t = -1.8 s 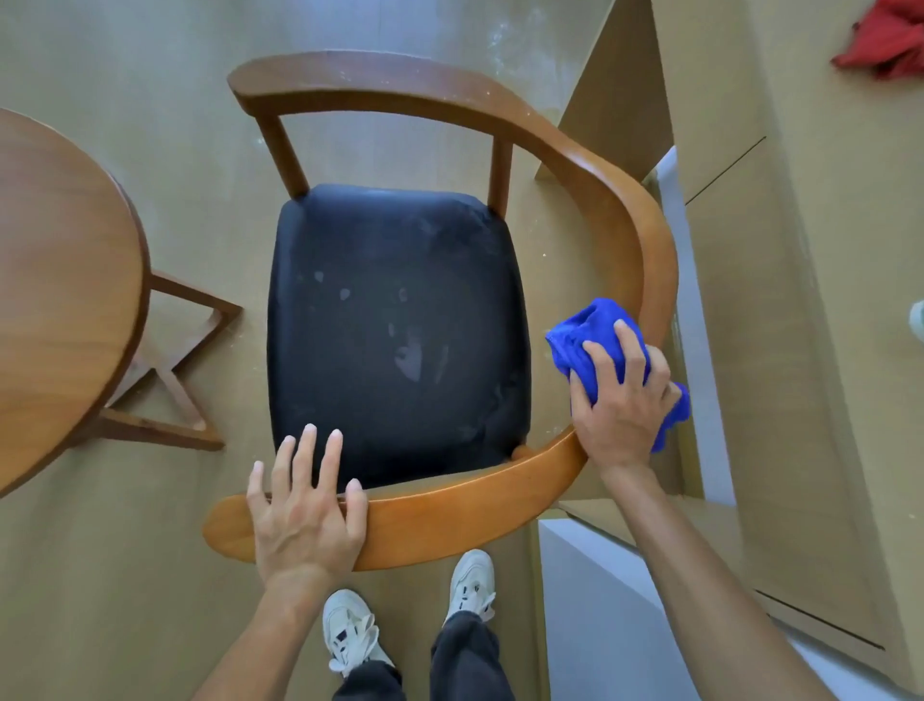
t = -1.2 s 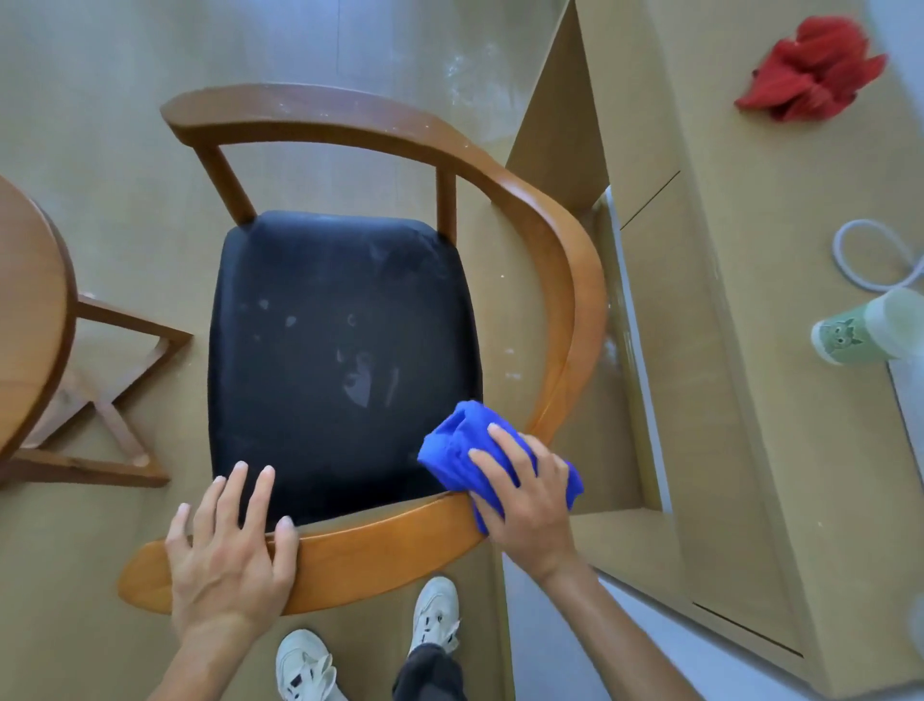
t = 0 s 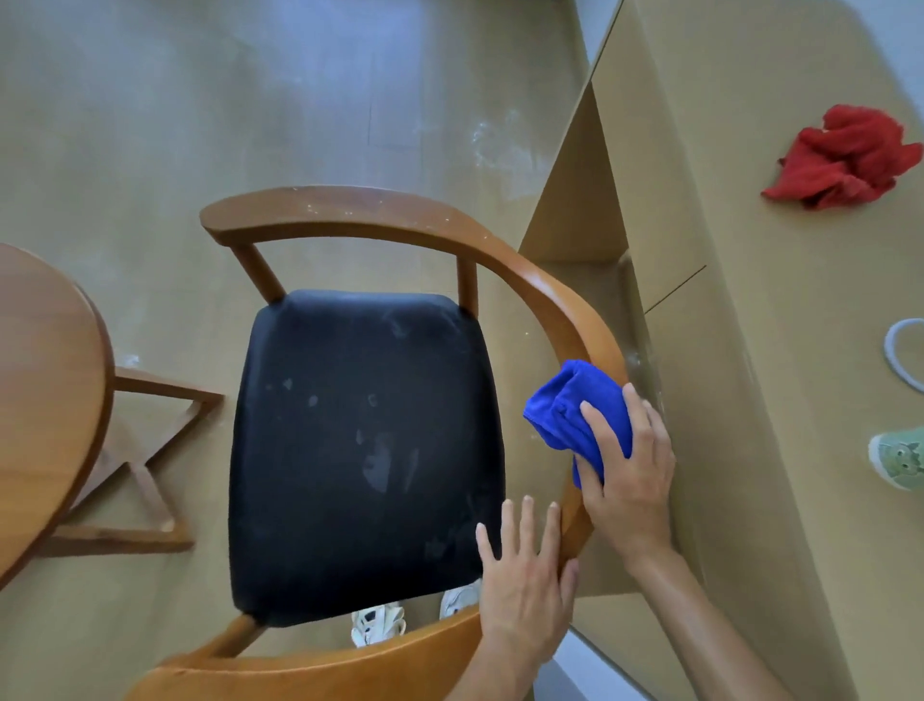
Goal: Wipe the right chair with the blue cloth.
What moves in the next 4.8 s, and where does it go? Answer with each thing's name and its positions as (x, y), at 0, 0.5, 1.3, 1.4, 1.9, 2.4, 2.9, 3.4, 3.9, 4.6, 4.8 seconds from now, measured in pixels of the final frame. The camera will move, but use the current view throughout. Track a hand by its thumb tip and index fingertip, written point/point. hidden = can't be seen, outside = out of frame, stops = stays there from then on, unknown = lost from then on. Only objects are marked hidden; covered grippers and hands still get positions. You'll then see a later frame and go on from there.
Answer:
blue cloth: (580, 413) (575, 321) (501, 245) (520, 250) (458, 223) (273, 195) (383, 201) (243, 204) (513, 255) (306, 193) (439, 212)
left hand: (561, 538)/(542, 504) (558, 532)/(539, 520) (486, 278)/(486, 225) (502, 274)/(529, 218) (457, 226)/(456, 216) (277, 185)/(269, 190) (393, 212)/(383, 202) (266, 194)/(249, 191) (545, 269)/(532, 263) (331, 189)/(308, 187) (466, 219)/(452, 213)
right hand: (585, 448)/(592, 402) (553, 346)/(572, 301) (498, 278)/(539, 222) (522, 291)/(563, 241) (533, 285)/(571, 253) (518, 280)/(552, 252) (522, 287)/(544, 267) (517, 289)/(547, 268) (528, 322)/(559, 297) (521, 291)/(555, 258) (521, 293)/(555, 260)

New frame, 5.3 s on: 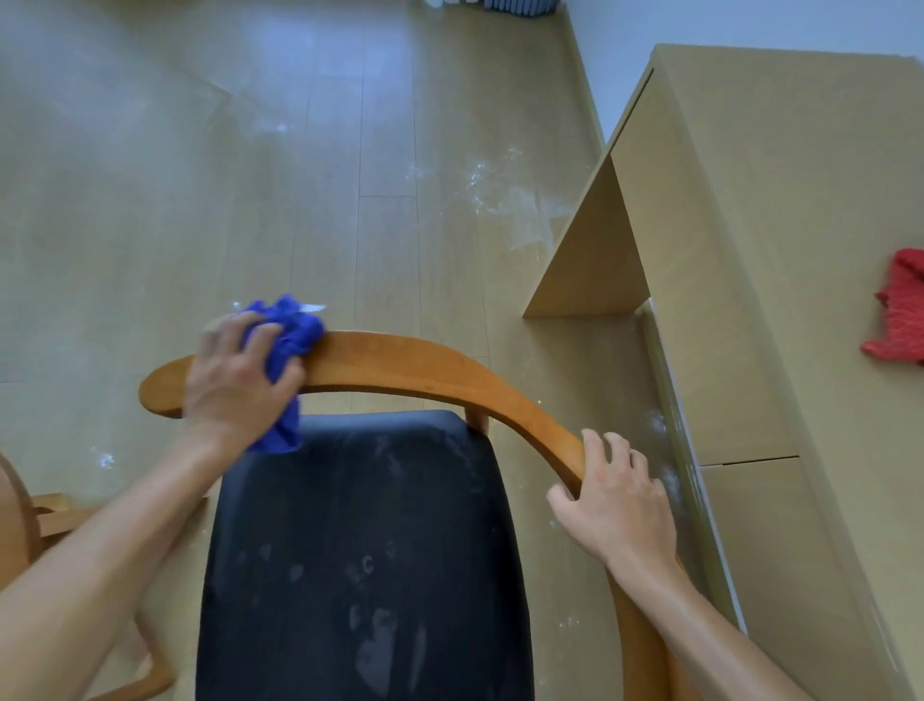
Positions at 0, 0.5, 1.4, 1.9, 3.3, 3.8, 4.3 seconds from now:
blue cloth: (274, 358) (403, 349) (530, 425) (391, 448) hidden hidden hidden
left hand: (289, 355)/(271, 332) (434, 363)/(414, 350) (501, 445)/(490, 422) (450, 374)/(399, 378) unknown
right hand: (550, 471)/(584, 424) (548, 471)/(584, 423) (562, 466)/(588, 434) (418, 600)/(472, 420) unknown

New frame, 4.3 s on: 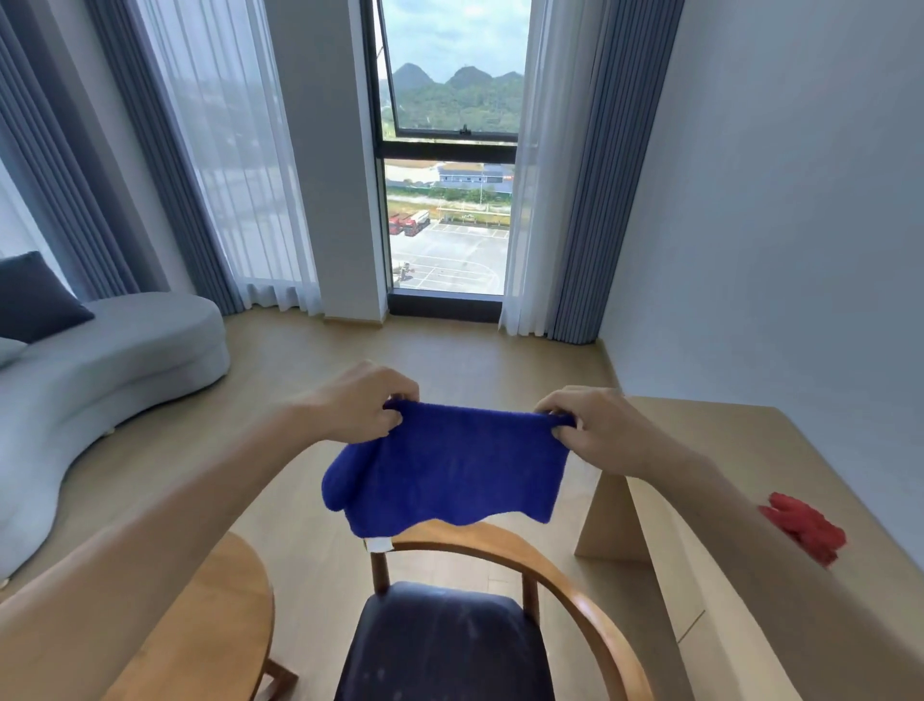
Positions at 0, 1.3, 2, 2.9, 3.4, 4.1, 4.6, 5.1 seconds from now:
blue cloth: (450, 468) (414, 486) (425, 499) (431, 520) (456, 490) (454, 493) (450, 495) (420, 585)
left hand: (389, 408)/(405, 421) (405, 402)/(416, 415) (396, 416)/(416, 429) (361, 448)/(373, 461) (415, 448)/(383, 447) (443, 423)/(446, 436) (472, 479)/(433, 426) (413, 581)/(405, 551)
right hand: (553, 421)/(530, 424) (456, 495)/(443, 499) (477, 476)/(466, 474) (497, 493)/(484, 495) (531, 432)/(520, 440) (436, 440)/(445, 425) (460, 467)/(463, 423) (423, 612)/(418, 556)

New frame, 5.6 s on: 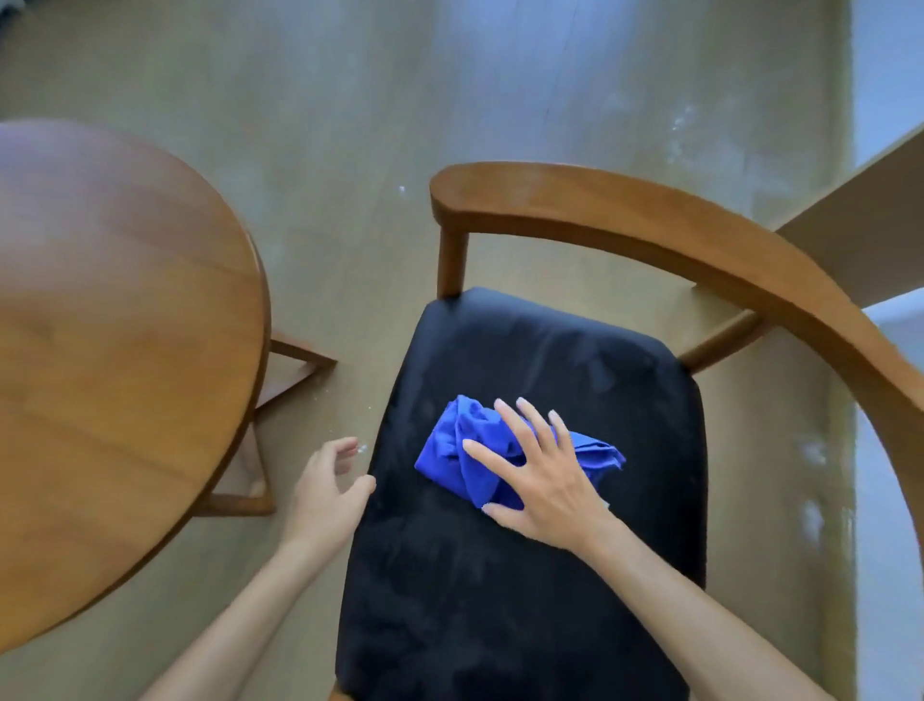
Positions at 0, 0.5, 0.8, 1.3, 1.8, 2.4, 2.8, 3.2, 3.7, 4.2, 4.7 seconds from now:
blue cloth: (498, 455) (485, 608) (541, 383) (500, 628) (499, 389) (442, 540) (472, 320) (434, 578) (465, 347) (511, 596) (545, 494)
left hand: (368, 473)/(360, 437) (418, 425)/(412, 399) (419, 424)/(417, 393) (418, 430)/(412, 401) (403, 415)/(415, 381) (433, 599)/(480, 546) (479, 333)/(486, 295) (431, 601)/(455, 582) (468, 364)/(479, 329) (521, 611)/(549, 604) (455, 441)/(452, 398)
right hand: (488, 507)/(471, 442) (472, 616)/(448, 616) (547, 379)/(523, 356) (441, 633)/(454, 628) (482, 403)/(477, 369) (604, 460)/(603, 425) (601, 464)/(603, 422) (601, 465)/(604, 422) (600, 464)/(602, 421) (641, 437)/(629, 411) (512, 529)/(509, 468)

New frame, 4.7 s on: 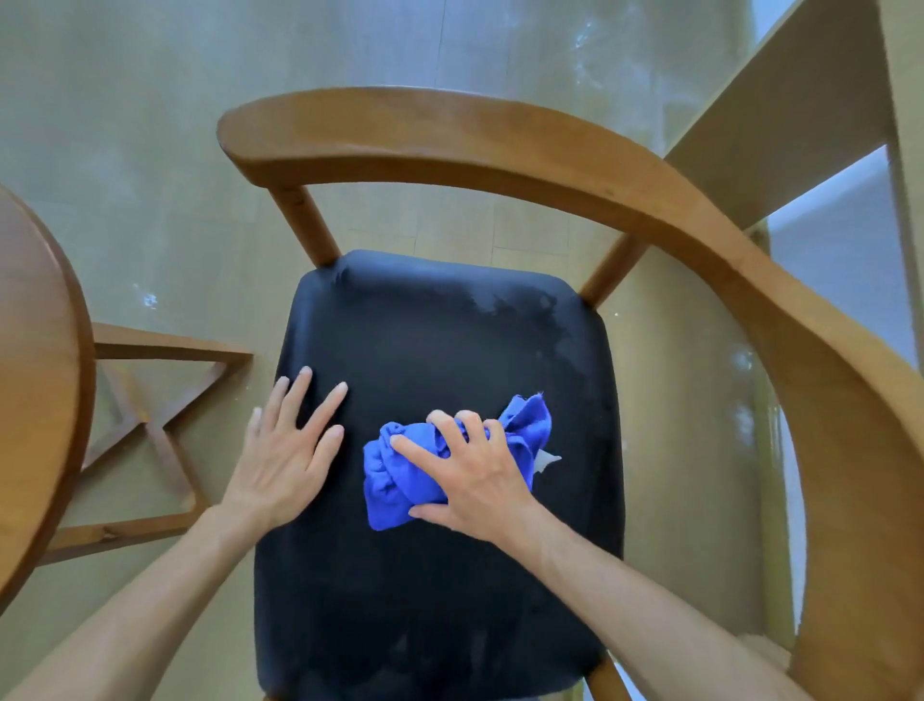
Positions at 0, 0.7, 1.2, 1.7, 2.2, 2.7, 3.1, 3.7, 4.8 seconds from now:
blue cloth: (450, 460) (567, 404) (530, 318) (507, 311) (482, 570) (493, 633) (429, 644) (615, 417) (325, 652)
left hand: (334, 426)/(337, 378) (365, 427)/(351, 378) (365, 427)/(350, 378) (365, 430)/(350, 383) (360, 430)/(348, 379) (365, 513)/(345, 433) (360, 518)/(343, 433) (363, 513)/(342, 430) (232, 480)/(251, 439)
right hand: (419, 503)/(409, 440) (551, 431)/(549, 386) (513, 295)/(539, 262) (502, 310)/(500, 272) (485, 605)/(450, 582) (517, 652)/(489, 682) (427, 668)/(410, 695) (620, 434)/(595, 397) outside/(288, 665)

